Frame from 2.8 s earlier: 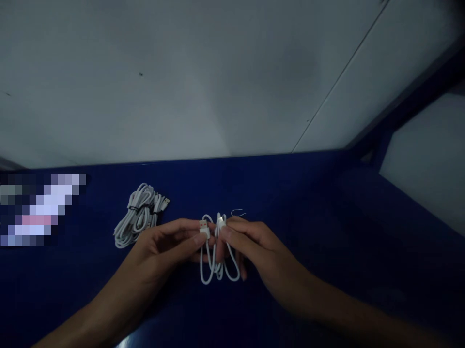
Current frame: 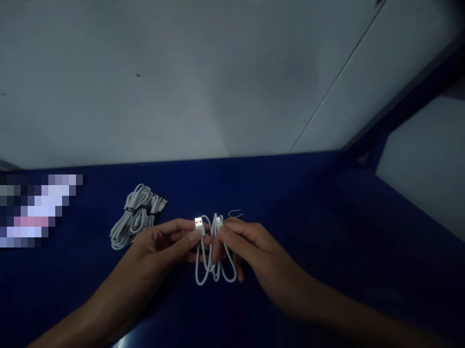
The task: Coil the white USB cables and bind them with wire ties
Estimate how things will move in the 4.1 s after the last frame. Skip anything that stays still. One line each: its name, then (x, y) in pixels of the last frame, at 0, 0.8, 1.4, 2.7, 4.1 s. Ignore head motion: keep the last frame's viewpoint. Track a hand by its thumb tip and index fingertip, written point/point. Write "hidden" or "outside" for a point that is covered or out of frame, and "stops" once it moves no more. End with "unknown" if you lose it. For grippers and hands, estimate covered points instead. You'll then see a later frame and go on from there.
white USB cable: (214, 248) (214, 249) (213, 249) (216, 234) (210, 235)
left hand: (203, 230)/(216, 227) (201, 227)/(215, 226) (199, 228)/(211, 226) (192, 224)/(190, 223) (194, 225)/(203, 230)
right hand: (216, 224)/(214, 265) (216, 225)/(214, 266) (217, 224)/(217, 263) (244, 197)/(224, 225) (228, 204)/(210, 227)

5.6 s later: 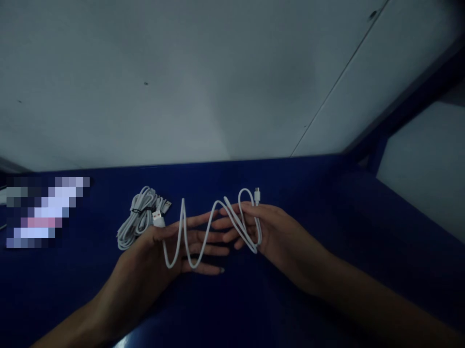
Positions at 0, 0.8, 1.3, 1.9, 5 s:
left hand: (174, 217)/(216, 217) (180, 217)/(213, 206) (185, 222)/(210, 205) (182, 222)/(203, 204) unknown
right hand: (235, 202)/(217, 215) (237, 201)/(223, 213) (234, 202)/(223, 219) (240, 195)/(224, 217) (267, 192)/(234, 213)

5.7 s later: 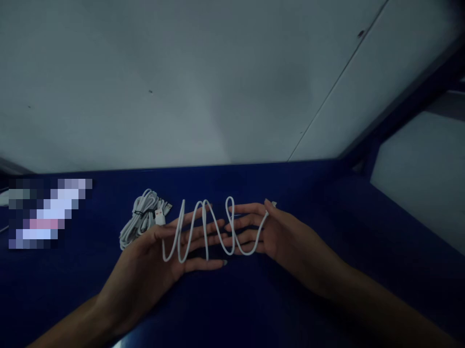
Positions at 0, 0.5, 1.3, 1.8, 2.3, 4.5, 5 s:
white USB cable: (209, 229) (211, 225) (210, 242) (201, 282) (184, 289) (202, 289) (208, 286)
left hand: (182, 226)/(207, 198) (177, 228)/(200, 194) (195, 239)/(227, 229) (214, 336)/(233, 303) outside/(200, 334) (202, 270)/(197, 313) (197, 281)/(206, 281)
right hand: (261, 196)/(230, 210) (270, 190)/(240, 206) (235, 226)/(220, 235) (206, 310)/(201, 245) (178, 285)/(196, 280) (217, 259)/(231, 277) (219, 246)/(232, 268)

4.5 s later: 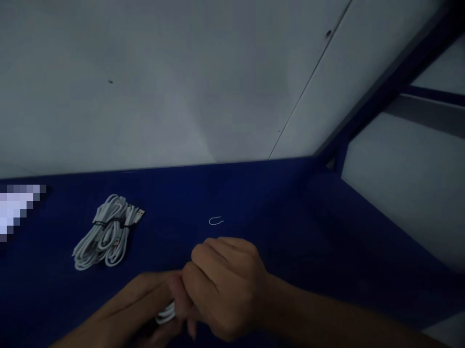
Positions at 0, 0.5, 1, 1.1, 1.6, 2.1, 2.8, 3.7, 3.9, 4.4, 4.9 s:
white USB cable: (169, 311) (176, 306) (182, 282) (183, 281) (166, 231) (169, 228) (168, 229) (167, 230) (168, 231) (187, 269) (185, 260)
thin wire tie: (215, 221) (215, 221) (215, 221) (215, 221) (215, 221) (210, 223) (177, 240) (177, 263) (176, 263) (176, 260) (166, 266)
left hand: (173, 285)/(166, 337) (167, 299)/(179, 297) (191, 296)/(189, 306) (193, 287)/(189, 307) (151, 253)/(161, 242) (158, 246)/(165, 247) (161, 245)/(164, 237) (155, 251)/(163, 245) (154, 252)/(160, 239) (185, 281)/(180, 306) (178, 279)/(174, 310)
right hand: (181, 277)/(201, 294) (186, 260)/(204, 282) (186, 244)/(200, 275) (185, 246)/(199, 276) (210, 214)/(213, 220) (216, 222)/(214, 229) (182, 237)/(187, 241) (182, 261)/(184, 266) (183, 269)/(188, 277) (191, 259)/(182, 277) (181, 274)/(165, 284)

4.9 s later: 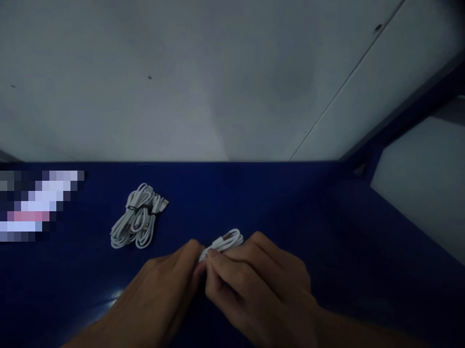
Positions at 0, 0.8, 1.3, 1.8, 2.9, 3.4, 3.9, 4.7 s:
white USB cable: (214, 248) (205, 239) (204, 235) hidden (202, 240) (206, 232) (207, 227) (210, 224)
thin wire tie: (204, 250) (196, 241) (194, 236) (194, 254) (195, 246) (211, 238) (214, 235) (210, 233)
left hand: (206, 265)/(200, 293) (200, 257)/(204, 271) unknown
right hand: (213, 260)/(202, 267) (216, 255)/(197, 254) (210, 270)/(189, 247) (194, 265)/(215, 206) (190, 251)/(209, 258) (203, 241)/(208, 255) (210, 233)/(209, 249) (203, 233)/(207, 251)

